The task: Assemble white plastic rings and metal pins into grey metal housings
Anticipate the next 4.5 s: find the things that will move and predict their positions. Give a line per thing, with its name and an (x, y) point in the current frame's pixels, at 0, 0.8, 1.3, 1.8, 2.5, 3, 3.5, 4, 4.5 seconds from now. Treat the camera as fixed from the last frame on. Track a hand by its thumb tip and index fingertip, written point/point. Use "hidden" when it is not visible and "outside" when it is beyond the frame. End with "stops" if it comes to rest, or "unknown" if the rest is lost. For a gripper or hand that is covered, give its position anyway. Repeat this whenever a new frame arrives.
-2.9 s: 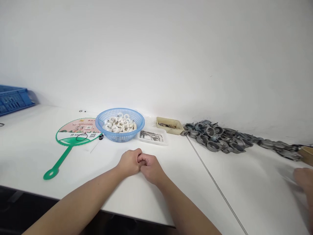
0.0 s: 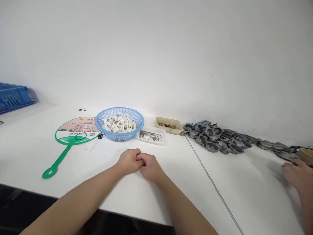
right hand: (139, 169)/(133, 162) (135, 170)/(136, 169) (135, 169)/(134, 167) (134, 169)/(135, 168) (199, 162)/(198, 165) (257, 159)/(249, 164) (256, 159)/(254, 165) (290, 166)/(281, 162) (144, 167)/(142, 169)

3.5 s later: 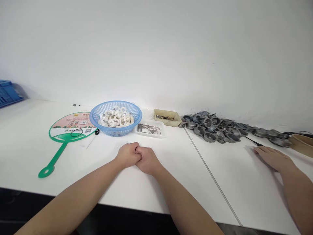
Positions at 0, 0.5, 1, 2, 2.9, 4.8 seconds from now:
right hand: (254, 147)/(251, 152) (286, 153)/(278, 149) (143, 161)/(141, 163) (135, 162)/(133, 162) (135, 159)/(133, 160) (137, 150)/(137, 149)

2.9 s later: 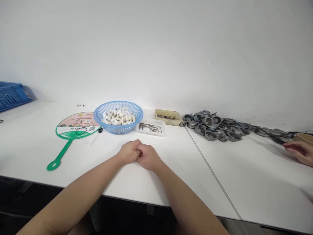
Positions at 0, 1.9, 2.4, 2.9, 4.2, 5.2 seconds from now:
green-handled round hand fan: (76, 131) (76, 131) (76, 131) (76, 131) (78, 121) (83, 116)
right hand: (136, 156)/(135, 157) (139, 147)/(139, 147) (138, 148)/(139, 147) (138, 148)/(138, 147) (139, 146)/(139, 146) (139, 146)/(139, 145)

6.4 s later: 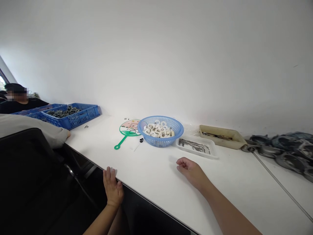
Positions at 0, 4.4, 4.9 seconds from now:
right hand: (178, 166)/(178, 165) (178, 167)/(177, 166) (184, 170)/(181, 169)

